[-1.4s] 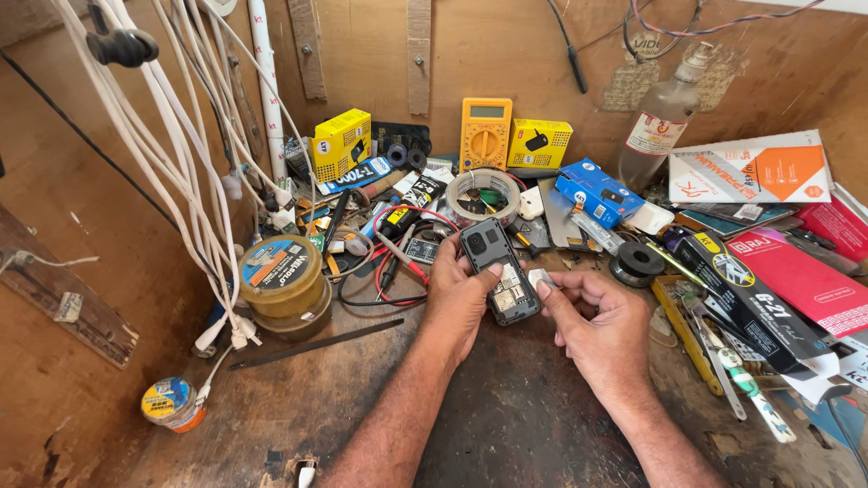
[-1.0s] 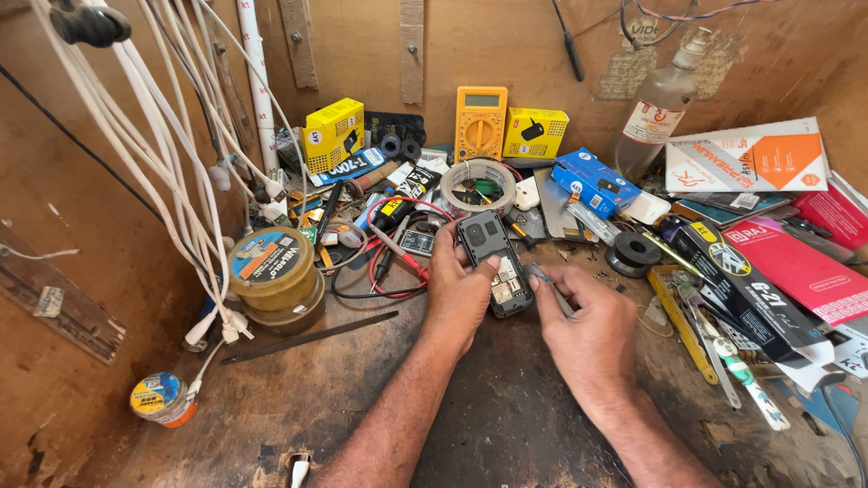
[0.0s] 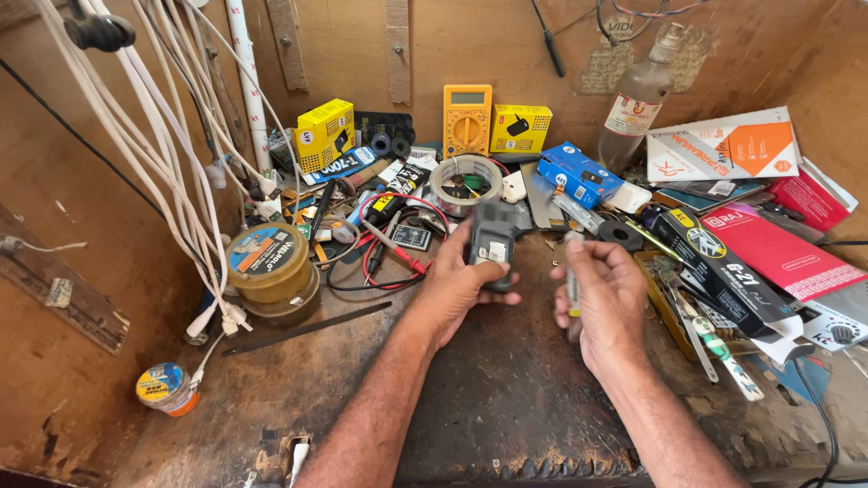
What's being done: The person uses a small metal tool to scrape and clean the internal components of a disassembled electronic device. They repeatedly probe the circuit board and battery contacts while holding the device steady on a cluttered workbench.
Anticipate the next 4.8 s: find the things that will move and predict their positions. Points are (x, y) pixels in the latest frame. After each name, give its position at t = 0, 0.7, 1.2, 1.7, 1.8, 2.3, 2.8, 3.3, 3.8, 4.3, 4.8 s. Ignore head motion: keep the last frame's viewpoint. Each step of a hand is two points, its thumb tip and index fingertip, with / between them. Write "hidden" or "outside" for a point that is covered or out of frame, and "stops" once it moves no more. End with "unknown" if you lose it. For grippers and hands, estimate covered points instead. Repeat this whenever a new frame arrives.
dark gray phone without back cover: (492, 245) (493, 260) (508, 278) (507, 278) (507, 279) (508, 278) (503, 276) (511, 280) (509, 279) (504, 274) (512, 278)
small metal pry tool: (572, 281) (586, 277) (551, 260) (536, 248) (535, 249) (535, 251) (516, 245) (542, 259) (542, 259) (516, 243) (543, 260)
left hand: (503, 264)/(495, 218) (476, 236)/(476, 228) (495, 254)/(498, 226) (498, 254)/(499, 230) (498, 255)/(497, 232) (498, 254)/(497, 232) (498, 257)/(497, 235) (499, 253)/(500, 231) stops
right hand: (573, 242)/(570, 250) (554, 262)/(555, 290) (546, 265)/(544, 248) (519, 247)/(523, 229) (519, 246)/(523, 227) (519, 248)/(519, 230) (516, 248)/(513, 237) (523, 246)/(521, 242) (522, 245)/(518, 244) (515, 245)/(515, 236) (523, 245)/(519, 246)

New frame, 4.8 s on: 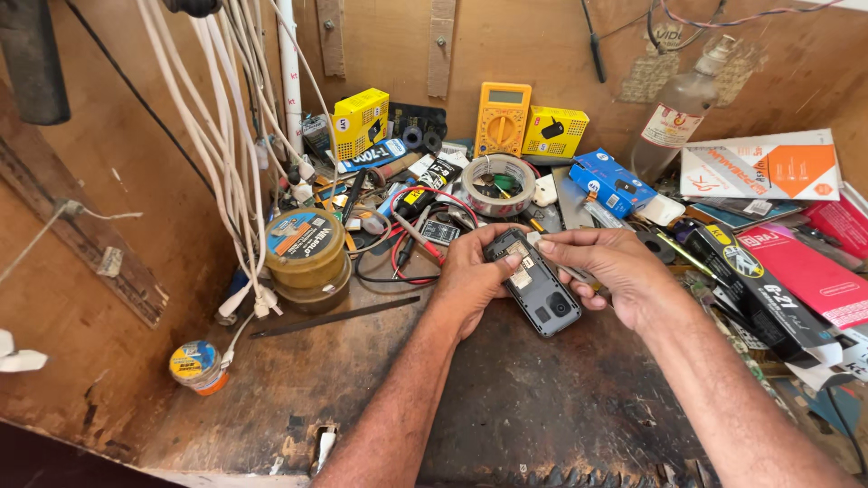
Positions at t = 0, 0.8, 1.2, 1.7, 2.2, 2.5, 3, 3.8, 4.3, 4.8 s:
dark gray phone without back cover: (533, 282) (533, 276) (533, 278) (535, 282) (534, 283) (532, 283) (528, 280) (530, 285) (538, 288) (505, 270)
small metal pry tool: (566, 266) (587, 287) (586, 288) (580, 283) (560, 248) (561, 253) (547, 247) (557, 261) (570, 275) (587, 284)
left hand: (522, 256)/(528, 231) (523, 268)/(520, 222) (528, 265)/(523, 227) (527, 264)/(522, 235) (527, 266)/(523, 236) (528, 263)/(525, 235) (529, 267)/(526, 239) (529, 270)/(527, 242) (531, 267)/(527, 239) (505, 241)/(531, 244)
right hand: (547, 249)/(542, 249) (577, 268)/(575, 259) (577, 270)/(573, 263) (571, 266)/(571, 257) (548, 245)/(555, 234) (546, 245)/(555, 234) (542, 250)/(547, 240) (546, 260)/(552, 250) (556, 258)/(553, 263) (588, 261)/(578, 265)

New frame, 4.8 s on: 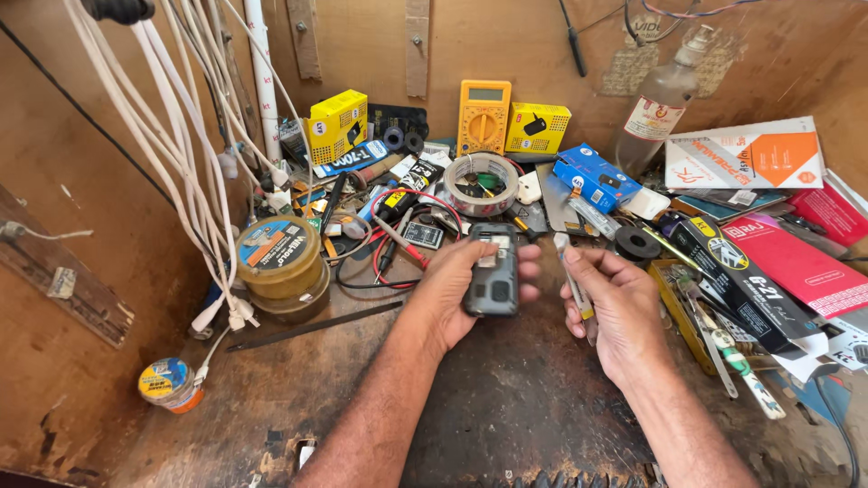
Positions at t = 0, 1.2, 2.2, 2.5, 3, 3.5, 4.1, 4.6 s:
dark gray phone without back cover: (492, 270) (513, 295) (511, 296) (504, 290) (510, 291) stops
small metal pry tool: (575, 281) (559, 251) (577, 264) (569, 263) (569, 260) (551, 241) (563, 251) (548, 243)
left hand: (491, 240)/(517, 242) (510, 235)/(532, 273) (508, 233)/(532, 274) (531, 248)/(534, 270) (501, 229)/(538, 263) (505, 231)/(535, 265) (505, 233)/(534, 273) (506, 235)/(532, 276)
right hand: (574, 257)/(565, 262) (561, 255)/(560, 239) (556, 249)/(550, 250) (561, 244)/(553, 246) (562, 244)/(559, 239) (556, 245)/(552, 238) (550, 249)/(549, 235) (544, 244)/(539, 232)

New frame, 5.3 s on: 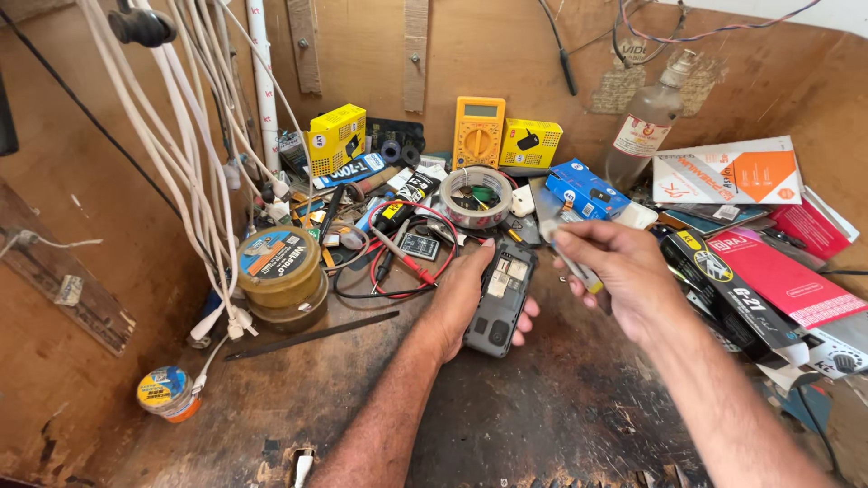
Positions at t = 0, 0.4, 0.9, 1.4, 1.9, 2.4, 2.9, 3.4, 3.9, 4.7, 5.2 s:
dark gray phone without back cover: (500, 298) (507, 279) (506, 278) (506, 273) (502, 274) (499, 274) (499, 269) (511, 271) (550, 305) (514, 287) (512, 290)
small metal pry tool: (574, 260) (551, 284) (561, 281) (541, 304) (568, 292) (557, 291) (565, 289) (587, 295) (639, 276) (573, 267) (562, 284)
left hand: (486, 242)/(522, 268) (481, 246)/(511, 245) (482, 245)/(513, 246) (482, 244)/(505, 240) (503, 269)/(499, 238) (495, 269)/(491, 233) (492, 261)/(489, 236) (497, 247)/(494, 229) (558, 305)/(549, 280) (531, 312)/(512, 257) (527, 319)/(511, 265)
right hand: (563, 238)/(555, 236) (529, 291)/(532, 266) (536, 290)/(535, 268) (491, 331)/(535, 273) (536, 291)/(558, 272) (549, 290)/(553, 275) (557, 291)/(559, 279) (545, 301)/(549, 283) (590, 272)/(587, 266) (566, 270)/(567, 258) (552, 280)/(557, 269)

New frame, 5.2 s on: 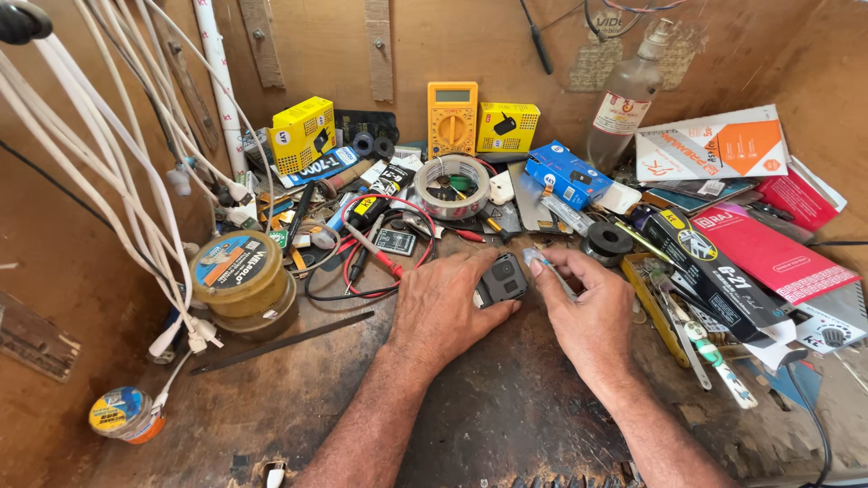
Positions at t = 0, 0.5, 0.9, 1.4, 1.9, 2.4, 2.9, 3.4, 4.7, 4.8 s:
dark gray phone without back cover: (496, 281) (497, 282) (498, 282) (502, 286) (497, 261) (490, 271) (491, 283) (486, 281) (499, 263) (498, 264)
small metal pry tool: (548, 271) (546, 276) (540, 280) (556, 294) (563, 284) (557, 283) (548, 284) (543, 284) (541, 255) (541, 255)
left hand: (513, 309)/(494, 255) (511, 309)/(494, 254) (509, 310)/(494, 260) (514, 314)/(502, 257) (520, 281)/(483, 240) (489, 259)/(470, 223) (486, 262)/(477, 231) (479, 258)/(477, 231) (511, 282)/(484, 225) (511, 284)/(484, 224)
right hand: (538, 267)/(542, 256) (528, 269)/(533, 256) (524, 269)/(531, 264) (538, 270)/(536, 274) (552, 255)/(546, 253) (546, 259)/(543, 255) (537, 262)/(534, 257) (533, 267)/(531, 260) (538, 263)/(539, 249) (536, 263)/(538, 249)

